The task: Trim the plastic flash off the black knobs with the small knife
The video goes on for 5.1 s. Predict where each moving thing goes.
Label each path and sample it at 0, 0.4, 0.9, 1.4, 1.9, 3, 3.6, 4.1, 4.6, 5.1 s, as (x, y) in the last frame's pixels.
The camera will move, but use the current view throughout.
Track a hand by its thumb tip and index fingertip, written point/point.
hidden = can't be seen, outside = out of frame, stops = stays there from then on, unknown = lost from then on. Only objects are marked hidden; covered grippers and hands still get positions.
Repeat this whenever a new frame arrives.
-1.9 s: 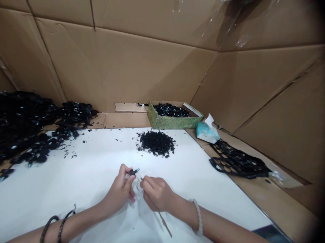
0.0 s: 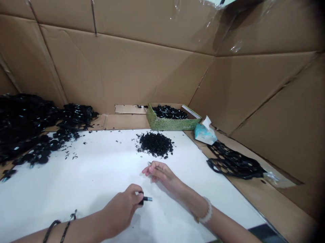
small knife with tan handle: (159, 169) (177, 149) (153, 185) (161, 202) (160, 211) (156, 208) (153, 208) (161, 189) (154, 190) (156, 192)
black knob with metal stud: (144, 198) (137, 181) (136, 178) (133, 176) (134, 176) (134, 176) (134, 177) (136, 180) (136, 181) (138, 185)
left hand: (138, 199)/(142, 201) (133, 183)/(133, 182) (135, 174)/(132, 181) (136, 178)/(131, 179) (135, 177)/(131, 178) (135, 175)/(131, 180) (137, 177)/(131, 181) (139, 182)/(133, 183) (139, 182)/(134, 183) (139, 188)/(136, 186)
right hand: (149, 167)/(152, 173) (171, 141)/(169, 141) (145, 180)/(139, 173) (153, 192)/(144, 178) (150, 195)/(146, 199) (148, 192)/(145, 196) (145, 191)/(142, 194) (152, 174)/(145, 169) (143, 183)/(140, 182) (144, 181)/(143, 185)

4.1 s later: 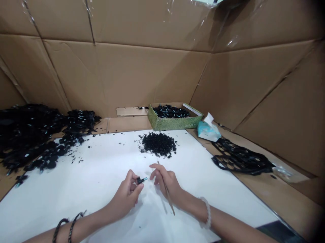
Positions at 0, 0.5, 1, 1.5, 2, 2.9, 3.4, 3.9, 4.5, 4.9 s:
small knife with tan handle: (166, 188) (159, 190) (161, 191) (160, 182) (162, 187) (165, 179) (173, 165) (193, 156) (192, 160) (159, 189)
black knob with metal stud: (141, 180) (141, 182) (143, 186) (146, 189) (142, 180) (141, 178) (138, 174) (138, 173) (139, 175) (141, 178)
thin black strand of plastic flash: hidden hidden hidden hidden hidden hidden (150, 169) (155, 165) (155, 165) hidden
left hand: (143, 182)/(138, 183) (144, 183)/(139, 183) (144, 188)/(141, 186) (146, 191)/(142, 188) (143, 179)/(139, 183) (143, 179)/(138, 180) (140, 175)/(135, 177) (139, 174)/(135, 177) (140, 175)/(137, 178) (141, 175)/(139, 182)
right hand: (156, 174)/(149, 169) (148, 183)/(145, 182) (148, 182)/(148, 185) (148, 180)/(151, 185) (146, 186)/(146, 183) (147, 179)/(150, 190) (159, 163)/(168, 171) (173, 150)/(183, 158) (169, 153)/(174, 163) (142, 184)/(147, 187)

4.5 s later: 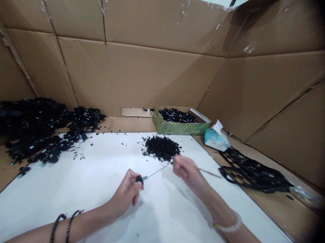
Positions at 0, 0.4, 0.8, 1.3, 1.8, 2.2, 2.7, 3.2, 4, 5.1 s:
small knife with tan handle: (199, 169) (161, 196) (160, 199) (174, 203) (175, 176) (182, 177) (184, 179) (168, 186) (161, 196) (177, 195)
black knob with metal stud: (140, 179) (142, 182) (144, 187) (142, 183) (140, 180) (138, 178) (138, 179) (139, 180) stops
thin black strand of plastic flash: (158, 170) hidden hidden hidden (155, 177) (157, 178) (151, 180) (146, 183) hidden (154, 184)
left hand: (141, 179)/(138, 182) (143, 179)/(140, 186) (145, 184)/(142, 190) (143, 184)/(140, 186) (140, 181)/(137, 183) (139, 179)/(136, 181) (140, 178)/(136, 181) (141, 178)/(138, 183) stops
right hand: (174, 159)/(179, 170) (143, 189)/(148, 192) (144, 190)/(148, 188) (149, 189)/(160, 211) (165, 173)/(182, 188) (167, 174)/(189, 196) (166, 171)/(180, 194) (157, 175)/(152, 170) (148, 185)/(149, 189) (161, 183)/(164, 187)

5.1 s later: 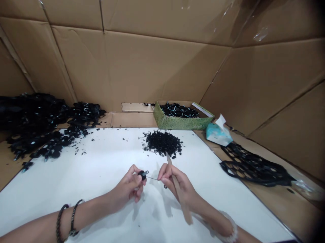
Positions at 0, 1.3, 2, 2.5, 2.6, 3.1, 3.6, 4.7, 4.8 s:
small knife with tan handle: (179, 189) (175, 145) (170, 153) (169, 154) (168, 153) (166, 154) (166, 156) (163, 163) (161, 167)
black knob with metal stud: (143, 175) (141, 173) (193, 84) hidden hidden hidden hidden hidden hidden
left hand: (144, 174)/(140, 176) (142, 172)/(139, 175) (187, 92)/(185, 65) (113, 149)/(114, 132) (97, 152)/(97, 138) (66, 137)/(63, 132) (69, 135)/(67, 131) (141, 184)/(140, 176) (138, 183)/(139, 177)
right hand: (162, 177)/(165, 182) (172, 139)/(172, 142) (168, 147)/(166, 150) (166, 148)/(164, 151) (165, 149)/(164, 151) (163, 150)/(162, 152) (162, 151)/(161, 153) (158, 157)/(158, 159) (156, 161)/(157, 163)

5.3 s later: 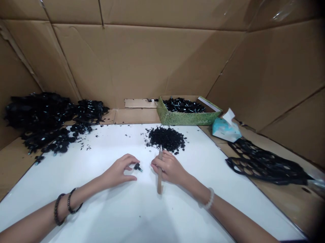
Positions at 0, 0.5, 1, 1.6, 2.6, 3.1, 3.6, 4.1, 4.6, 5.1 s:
small knife with tan handle: (160, 170) (166, 175) (163, 193) (160, 193) (160, 180) (151, 175) (153, 179) (159, 171) (176, 147) (162, 179)
black knob with metal stud: (138, 167) (138, 167) (137, 169) (137, 167) (138, 170) (137, 171) (137, 174) (139, 175) (135, 161) (135, 164)
left hand: (137, 178)/(141, 163) (136, 172)/(138, 166) (133, 173)/(134, 170) (134, 171)/(132, 169) (134, 173)/(134, 171) (134, 174)/(135, 171) (138, 177)/(136, 175) (137, 180)/(137, 178) (136, 162)/(132, 162) (134, 155)/(132, 163)
right hand: (153, 164)/(154, 166) (154, 167)/(147, 160) (152, 178)/(148, 181) (150, 180)/(146, 182) (150, 169)/(145, 168) (141, 172)/(141, 169) (143, 170)/(142, 173) (145, 167)/(145, 172) (169, 140)/(168, 134) (150, 167)/(145, 155)

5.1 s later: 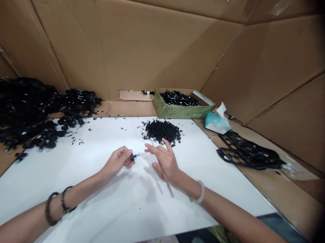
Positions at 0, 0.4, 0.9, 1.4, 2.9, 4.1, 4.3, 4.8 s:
small knife with tan handle: (164, 171) (158, 187) (157, 186) (157, 186) (155, 173) (154, 169) (156, 167) (157, 163)
black knob with metal stud: (134, 157) (135, 158) (135, 158) (134, 158) (136, 161) (137, 163) (138, 165) (137, 160)
left hand: (133, 149)/(130, 157) (134, 150)/(128, 159) (135, 151)/(129, 159) (135, 151)/(129, 158) (137, 157)/(131, 161) (140, 168)/(138, 161) (140, 168)/(135, 165) (139, 164)/(135, 160)
right hand: (150, 161)/(145, 148) (150, 173)/(146, 175) (149, 171)/(147, 175) (149, 170)/(146, 174) (149, 161)/(145, 159) (145, 161)/(144, 164) (143, 159)/(145, 163) (147, 155)/(148, 160)

